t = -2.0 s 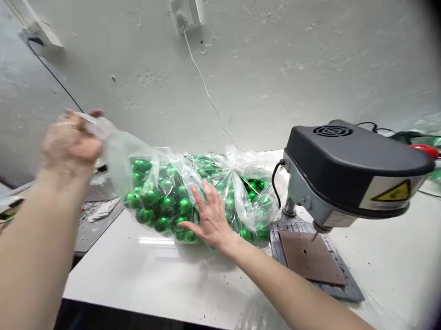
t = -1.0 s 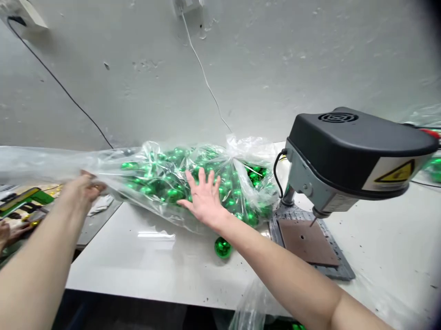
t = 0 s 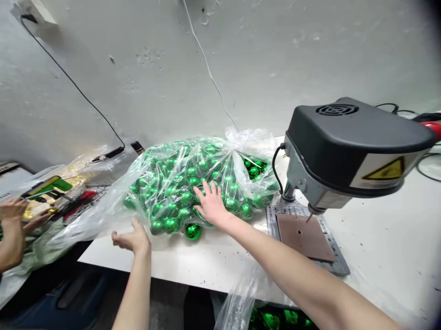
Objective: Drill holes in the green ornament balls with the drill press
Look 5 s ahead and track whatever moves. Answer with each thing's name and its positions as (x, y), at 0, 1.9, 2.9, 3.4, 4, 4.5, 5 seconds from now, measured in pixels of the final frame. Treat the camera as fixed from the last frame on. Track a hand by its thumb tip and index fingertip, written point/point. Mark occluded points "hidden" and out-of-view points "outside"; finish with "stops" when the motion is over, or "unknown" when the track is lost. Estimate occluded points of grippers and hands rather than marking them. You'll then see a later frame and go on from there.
drill press lever with red knob: (431, 131) (431, 131) (431, 131) (431, 131) (431, 131) (423, 142) (431, 148)
shiny green ornament ball: (193, 231) (185, 209) (222, 211) (232, 217) (251, 230) (287, 235) (287, 233)
left hand: (140, 216)/(126, 221) (191, 209)/(189, 204) (227, 213)/(227, 201) (213, 229)/(213, 225) (243, 216)/(248, 218) (275, 225)/(280, 222) (279, 224)/(288, 225)
right hand: (196, 206)/(195, 187) (227, 224)/(213, 204) (249, 203)/(251, 199) (242, 208)/(243, 204) (273, 250)/(263, 238) (434, 107)/(416, 108) (412, 82)/(417, 122)

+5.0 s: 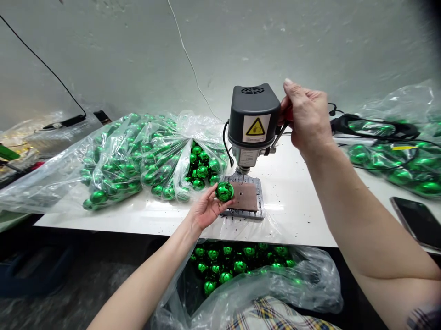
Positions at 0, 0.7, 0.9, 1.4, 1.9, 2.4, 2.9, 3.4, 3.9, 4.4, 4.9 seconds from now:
drill press lever with red knob: (285, 124) (285, 126) (286, 123) (286, 123) (286, 125) (283, 129) (282, 155) (280, 165) (284, 135) stops
shiny green ornament ball: (225, 192) (218, 195) (226, 192) (235, 187) (241, 190) (241, 190) (241, 190) (241, 190) (236, 203) hidden hidden
shiny green ornament ball: hidden hidden hidden hidden hidden hidden hidden hidden hidden (205, 169) (223, 188)
left hand: (219, 185)/(227, 187) (224, 199)/(217, 187) (233, 201)/(226, 184) (237, 190)/(234, 178) (247, 196)/(243, 182) (248, 196)/(241, 182) (249, 196)/(241, 182) (248, 196)/(241, 182) (242, 214)/(236, 199) (210, 171)/(210, 165) (226, 184)/(220, 182)
right hand: (287, 80)/(283, 107) (285, 84)/(281, 110) (289, 74)/(281, 108) (296, 69)/(283, 104) (302, 69)/(285, 106) (303, 68)/(296, 116) (291, 136)/(293, 173) (275, 170)/(290, 189) (290, 99)/(294, 132) (291, 99)/(293, 132) (294, 96)/(294, 132)

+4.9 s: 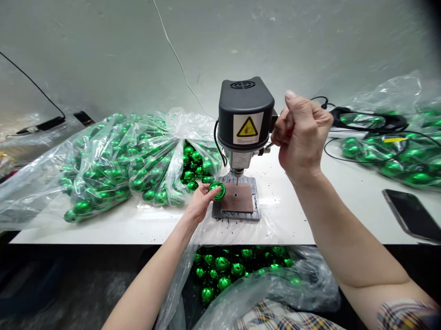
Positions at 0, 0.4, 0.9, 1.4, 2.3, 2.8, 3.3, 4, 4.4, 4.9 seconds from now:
drill press lever with red knob: (279, 138) (280, 137) (280, 136) (279, 156) (278, 145) (277, 143) (278, 142) (280, 142) (280, 144) (278, 158)
shiny green ornament ball: (216, 191) (229, 185) (236, 191) (236, 192) (230, 196) hidden hidden hidden hidden hidden
shiny green ornament ball: hidden hidden hidden hidden (208, 180) (208, 177) (208, 174) (233, 188) (236, 192) (236, 191)
left hand: (220, 187)/(213, 185) (234, 188)/(227, 180) (241, 199)/(235, 183) (242, 199)/(235, 184) (239, 206)/(230, 193) (211, 180)/(213, 176) (202, 171)/(205, 168) (239, 193)/(231, 183) (243, 197)/(234, 186) (243, 198)/(234, 186)
right hand: (289, 90)/(290, 131) (290, 87)/(291, 131) (290, 89)/(291, 131) (284, 137)/(287, 169) (283, 114)/(287, 148) (285, 105)/(289, 143) (286, 105)/(290, 142) (289, 103)/(289, 141) (291, 106)/(289, 145) (283, 147)/(288, 176)

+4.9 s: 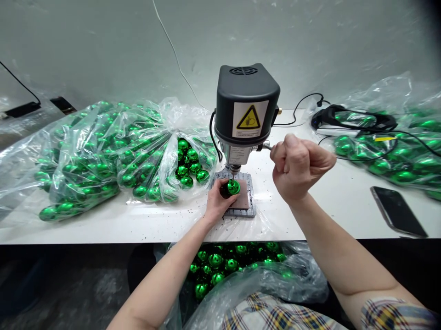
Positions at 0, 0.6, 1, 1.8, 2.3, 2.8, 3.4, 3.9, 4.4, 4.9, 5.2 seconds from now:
drill press lever with red knob: (280, 154) (275, 164) (279, 134) (280, 134) (281, 133) (280, 131) (278, 123) (280, 136) (276, 160) (277, 160) (279, 138)
shiny green ornament ball: (231, 188) (231, 189) (224, 244) hidden hidden hidden hidden hidden hidden hidden hidden
shiny green ornament ball: hidden hidden hidden (216, 182) (229, 186) (214, 178) (231, 188) (231, 188) (232, 188) (231, 188) (226, 212)
left hand: (238, 195)/(229, 183) (238, 194)/(230, 182) (224, 216)/(220, 208) (216, 182)/(213, 173) (234, 192)/(229, 176) (223, 182)/(213, 172) (236, 193)/(229, 180) (238, 194)/(230, 180) (238, 194)/(230, 180) (238, 194)/(230, 180) (232, 214)/(223, 201)
right hand: (286, 142)/(288, 174) (273, 163)/(288, 186) (290, 85)/(295, 127) (295, 85)/(293, 129) (299, 86)/(291, 128) (299, 84)/(291, 126) (296, 50)/(291, 98) (290, 90)/(293, 130) (277, 156)/(290, 181) (275, 158)/(290, 181) (289, 97)/(291, 137)

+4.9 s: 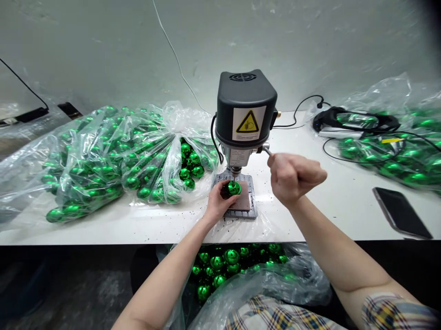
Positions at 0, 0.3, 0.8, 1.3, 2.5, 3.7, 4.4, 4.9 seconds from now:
drill press lever with red knob: (276, 162) (278, 141) (277, 140) (280, 140) (282, 139) (281, 150) (281, 151) (279, 129)
shiny green ornament ball: (232, 190) (227, 214) hidden hidden hidden hidden hidden hidden
shiny green ornament ball: hidden hidden (198, 168) (211, 172) (230, 186) (234, 190) (233, 189) (226, 276)
left hand: (239, 195)/(232, 182) (234, 215)/(225, 203) (199, 176)/(205, 169) (207, 168)/(208, 168) (233, 191)/(227, 177) (239, 196)/(232, 183) (239, 195)/(228, 185) (203, 183)/(208, 178)
right hand: (274, 160)/(289, 183) (286, 103)/(289, 140) (289, 104)/(290, 142) (292, 102)/(292, 141) (293, 101)/(292, 141) (288, 122)/(288, 158) (284, 133)/(286, 165) (283, 84)/(292, 119)

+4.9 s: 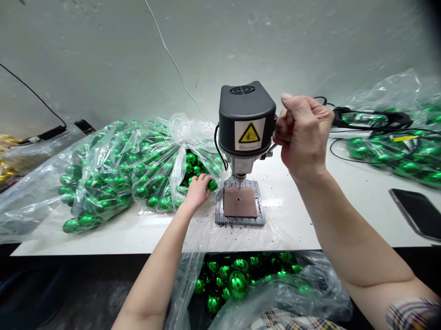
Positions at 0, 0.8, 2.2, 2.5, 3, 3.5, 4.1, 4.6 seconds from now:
drill press lever with red knob: (281, 137) (283, 137) (281, 171) (280, 174) (280, 147) (282, 147) stops
shiny green ornament ball: (211, 184) (228, 192) (238, 197) (239, 197) (230, 266) stops
shiny green ornament ball: hidden hidden hidden hidden hidden (200, 179) (228, 197) (235, 196)
left hand: (209, 190)/(214, 185) (231, 193)/(228, 185) (246, 203)/(238, 188) (246, 202)/(238, 188) (225, 212)/(221, 208) (208, 185)/(200, 172) (235, 203)/(230, 189) (242, 201)/(237, 188)
right hand: (283, 94)/(294, 126) (287, 86)/(293, 124) (277, 169)/(294, 190) (274, 174)/(292, 194) (287, 112)/(293, 147) (289, 111)/(294, 146) stops

